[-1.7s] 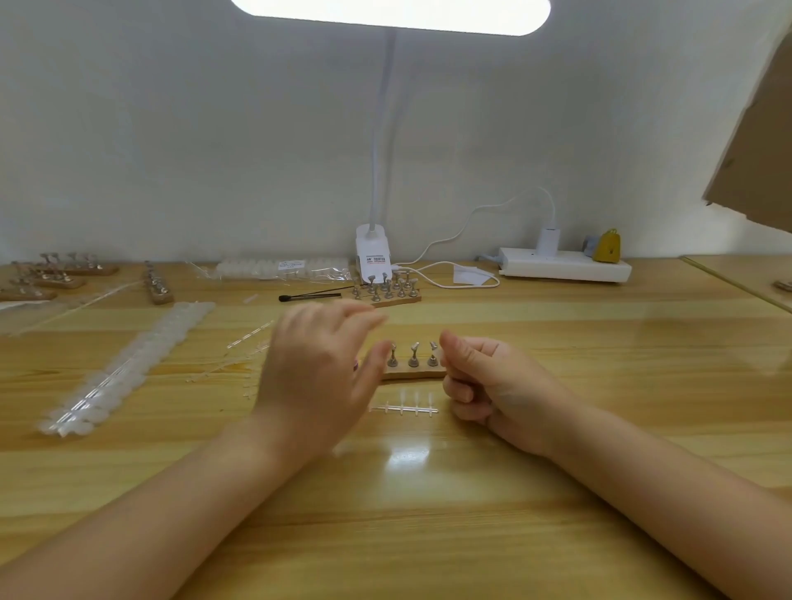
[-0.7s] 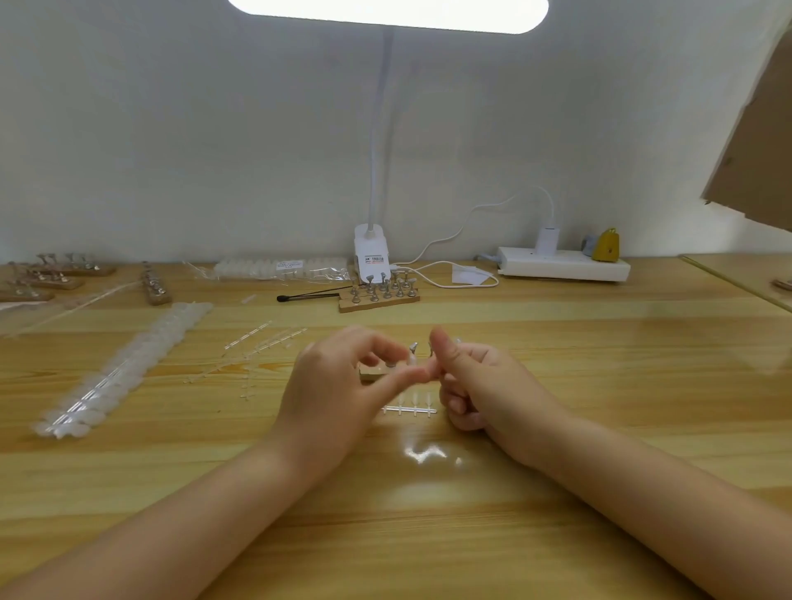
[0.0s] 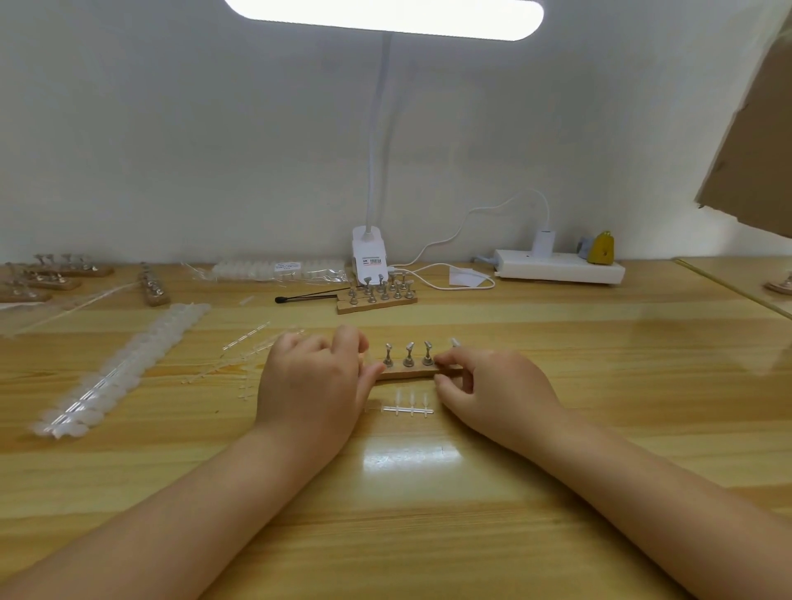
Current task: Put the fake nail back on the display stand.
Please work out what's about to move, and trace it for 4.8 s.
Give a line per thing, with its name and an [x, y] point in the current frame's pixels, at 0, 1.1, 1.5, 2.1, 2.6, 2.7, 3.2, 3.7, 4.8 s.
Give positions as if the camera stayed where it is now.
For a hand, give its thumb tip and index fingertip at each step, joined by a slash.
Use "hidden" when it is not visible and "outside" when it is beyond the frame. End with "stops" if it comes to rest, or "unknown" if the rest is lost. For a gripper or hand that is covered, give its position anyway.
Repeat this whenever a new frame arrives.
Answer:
wooden nail display stand: [408, 370] [425, 368] stops
translucent fake nail: [437, 360] [445, 343] [426, 367] [409, 367] [408, 371] [409, 371] [417, 364] [416, 376] [447, 339]
metal nail holder peg: [428, 355] [447, 351] hidden hidden hidden hidden hidden hidden [448, 348]
left hand: [378, 370]/[355, 357] [408, 375]/[390, 365] [413, 368]/[394, 354] [420, 375]/[404, 361] [424, 380]/[406, 370] [423, 383]/[408, 372] [425, 363]/[413, 367] [415, 384]/[412, 390] [400, 363]/[404, 375]
right hand: [434, 365]/[427, 350] [440, 344]/[442, 349] [426, 365]/[421, 362] [414, 374]/[407, 367] [418, 374]/[407, 372] [417, 374]/[407, 373] [421, 373]/[420, 369] [428, 377]/[427, 386] [439, 344]/[441, 347]

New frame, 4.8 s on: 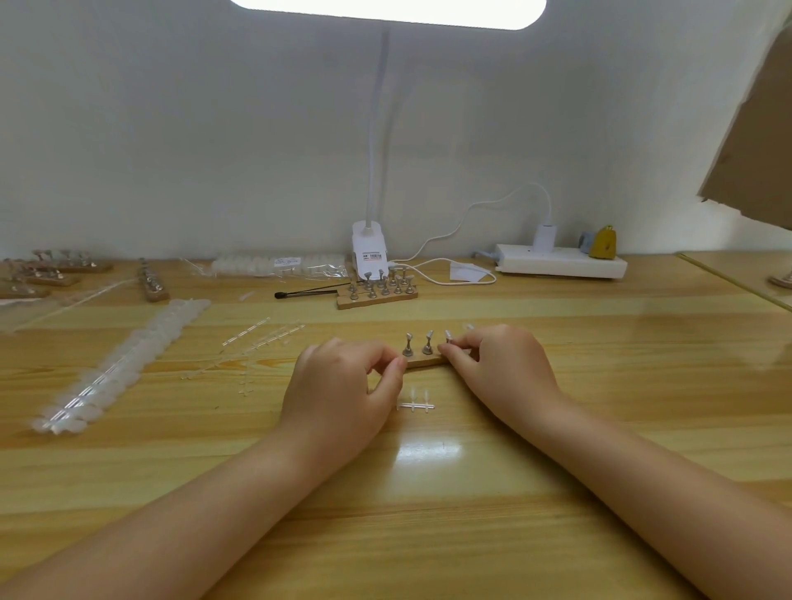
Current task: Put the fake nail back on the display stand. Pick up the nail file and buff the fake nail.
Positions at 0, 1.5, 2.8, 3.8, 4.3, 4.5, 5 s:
pink and purple nail buffer: hidden hidden [355, 330] [403, 347] [425, 349] [421, 338] [405, 348]
left hand: [401, 358]/[404, 370] [382, 354]/[381, 355] [362, 321]/[357, 306] [398, 349]/[404, 331] [418, 349]/[426, 332] [416, 343]/[425, 323] [400, 347]/[407, 333]
right hand: [440, 339]/[442, 342] [401, 403]/[400, 383] [426, 345]/[421, 351] [431, 340]/[431, 348] [427, 351]/[430, 359] [424, 345]/[431, 354] [431, 344]/[433, 354]

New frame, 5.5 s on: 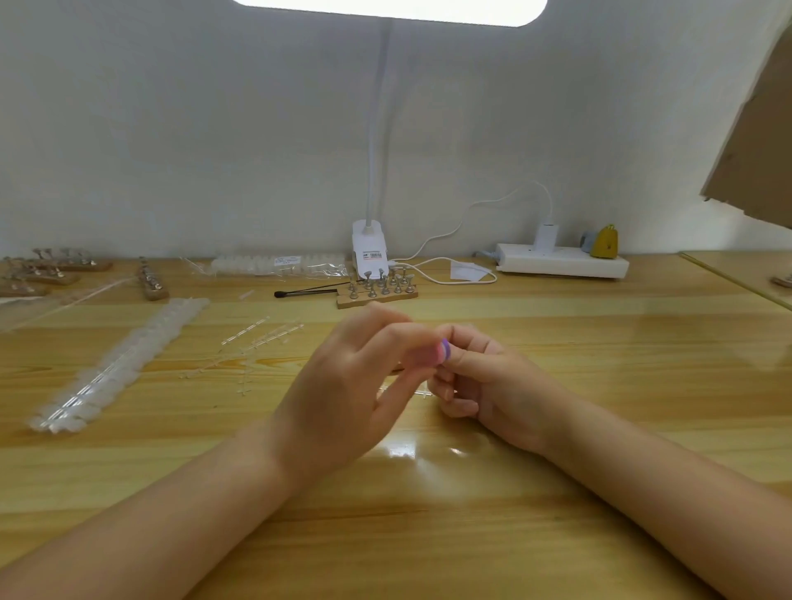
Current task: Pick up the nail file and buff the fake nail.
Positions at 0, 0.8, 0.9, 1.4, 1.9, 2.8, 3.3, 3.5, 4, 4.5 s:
pink and purple nail buffer: [432, 354] [403, 345] [420, 338] [410, 346] [420, 347] [444, 367] [408, 352] [435, 356] [409, 341] [428, 349]
left hand: [427, 357]/[434, 330] [401, 350]/[410, 324] [414, 348]/[423, 320] [406, 348]/[416, 327] [407, 352]/[429, 344] [421, 365]/[452, 367] [386, 348]/[409, 334] [417, 356]/[448, 355] [393, 343]/[422, 339] [403, 360]/[443, 350]
right hand: [424, 347]/[432, 356] [434, 343]/[433, 348] [433, 345]/[433, 349] [434, 346]/[433, 351] [431, 349]/[436, 357] [425, 359]/[432, 374] [426, 354]/[438, 370] [424, 351]/[427, 369] [428, 345]/[438, 359] [428, 351]/[430, 364]

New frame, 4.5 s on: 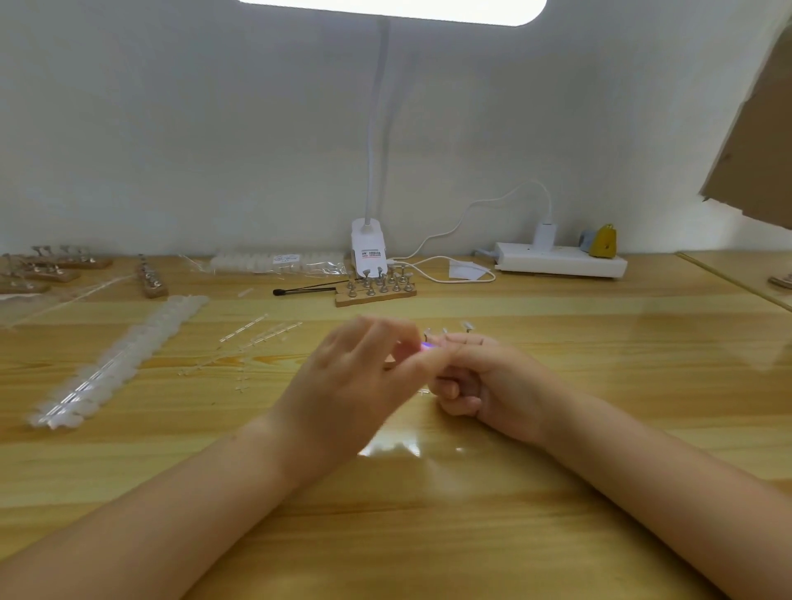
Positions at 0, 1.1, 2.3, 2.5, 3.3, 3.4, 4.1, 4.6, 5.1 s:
pink and purple nail buffer: [426, 346] [413, 337] [420, 343] [423, 357] [444, 355] [417, 353] [408, 336] [442, 358] [431, 359]
left hand: [401, 357]/[440, 348] [409, 346]/[418, 320] [415, 350]/[425, 326] [412, 361]/[419, 346] [429, 360]/[442, 336] [410, 352]/[424, 332] [402, 338]/[400, 314] [432, 354]/[438, 337] [409, 353]/[423, 341]
right hand: [425, 349]/[427, 361] [434, 337]/[432, 350] [437, 333]/[433, 344] [435, 334]/[435, 345] [433, 340]/[433, 350] [437, 336]/[439, 348] [438, 330]/[436, 343] [430, 340]/[434, 354] [428, 339]/[439, 352]

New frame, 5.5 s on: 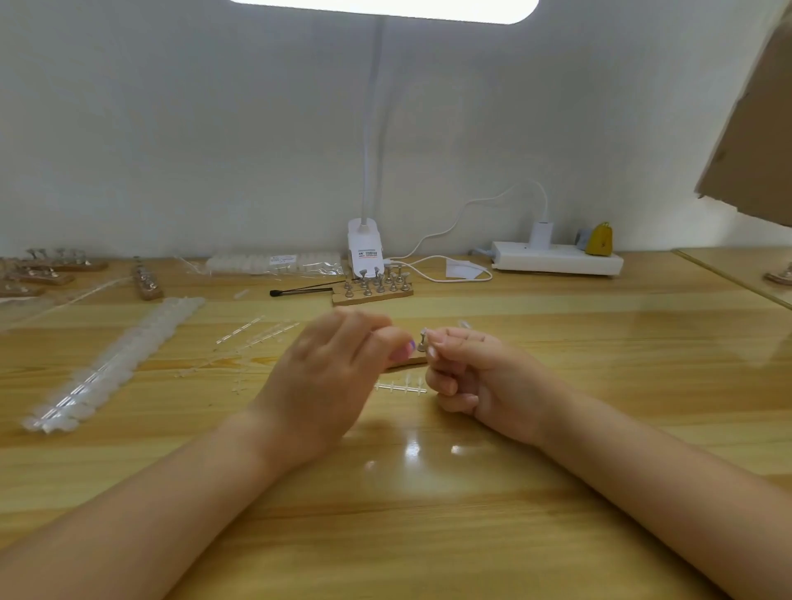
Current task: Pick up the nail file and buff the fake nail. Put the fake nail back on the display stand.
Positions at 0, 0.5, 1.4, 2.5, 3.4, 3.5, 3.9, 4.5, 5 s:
pink and purple nail buffer: [405, 349] [450, 382] hidden hidden hidden hidden [356, 360] stops
translucent fake nail: [426, 336] [422, 341] [414, 349] [430, 338] [406, 347] [407, 347] [431, 327] [440, 336] [439, 334]
metal nail holder peg: [422, 344] hidden hidden [433, 348] [434, 341] [434, 340] stops
left hand: [392, 348]/[405, 330] [425, 366]/[438, 354] [424, 368]/[428, 345] [390, 351]/[388, 333] [408, 355]/[410, 333] [408, 355]/[409, 334] [405, 351]/[403, 328] [404, 351]/[401, 328] [412, 365]/[393, 365]
right hand: [422, 339]/[435, 356] [418, 341]/[432, 364] [418, 340]/[408, 366] [434, 334]/[431, 344] [414, 357]/[405, 352] [414, 357]/[405, 352] [428, 341]/[422, 338] [439, 343]/[440, 358] [394, 359]/[394, 372]

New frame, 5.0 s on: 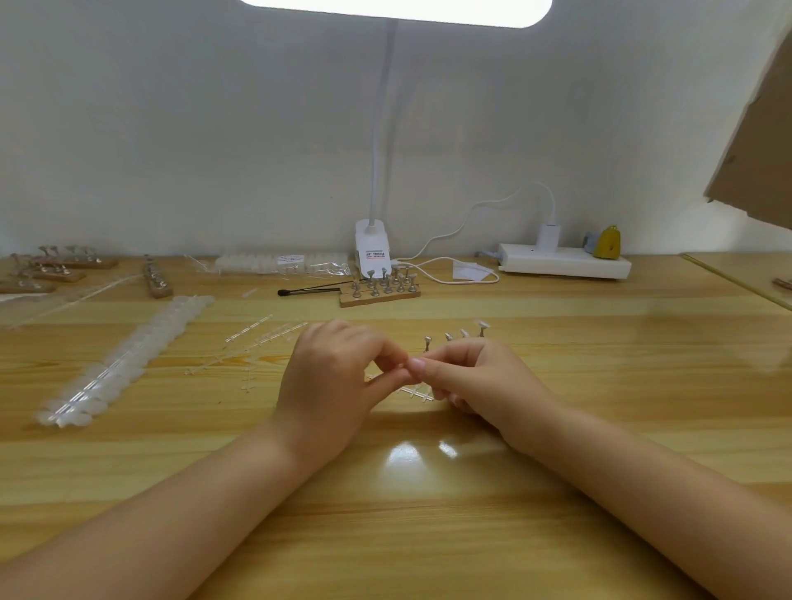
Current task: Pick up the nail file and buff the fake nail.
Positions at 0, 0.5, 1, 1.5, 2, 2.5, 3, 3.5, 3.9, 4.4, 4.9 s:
pink and purple nail buffer: [359, 359] [355, 358] [406, 333] [422, 339] [458, 365] [410, 337] [451, 354] [403, 330] [410, 327] [409, 337] [449, 361]
translucent fake nail: [410, 366] [429, 338] [437, 340] [441, 339] [444, 337] [446, 335] [443, 336] [439, 336] [439, 336] [440, 333] hidden
left hand: [421, 366]/[402, 366] [355, 348]/[345, 342] [395, 336]/[409, 318] [400, 341]/[419, 317] [420, 343]/[441, 329] [386, 336]/[411, 316] [425, 337]/[436, 323] [382, 322]/[399, 305] [390, 322]/[403, 301] [389, 337]/[402, 317] [411, 332]/[436, 328]
right hand: [403, 359]/[403, 372] [429, 337]/[425, 356] [439, 330]/[435, 348] [438, 336]/[436, 354] [429, 341]/[429, 355] [443, 327]/[441, 347] [441, 326]/[445, 342] [439, 329]/[439, 350] [441, 327]/[437, 346] [443, 325]/[439, 344] [432, 329]/[433, 348]

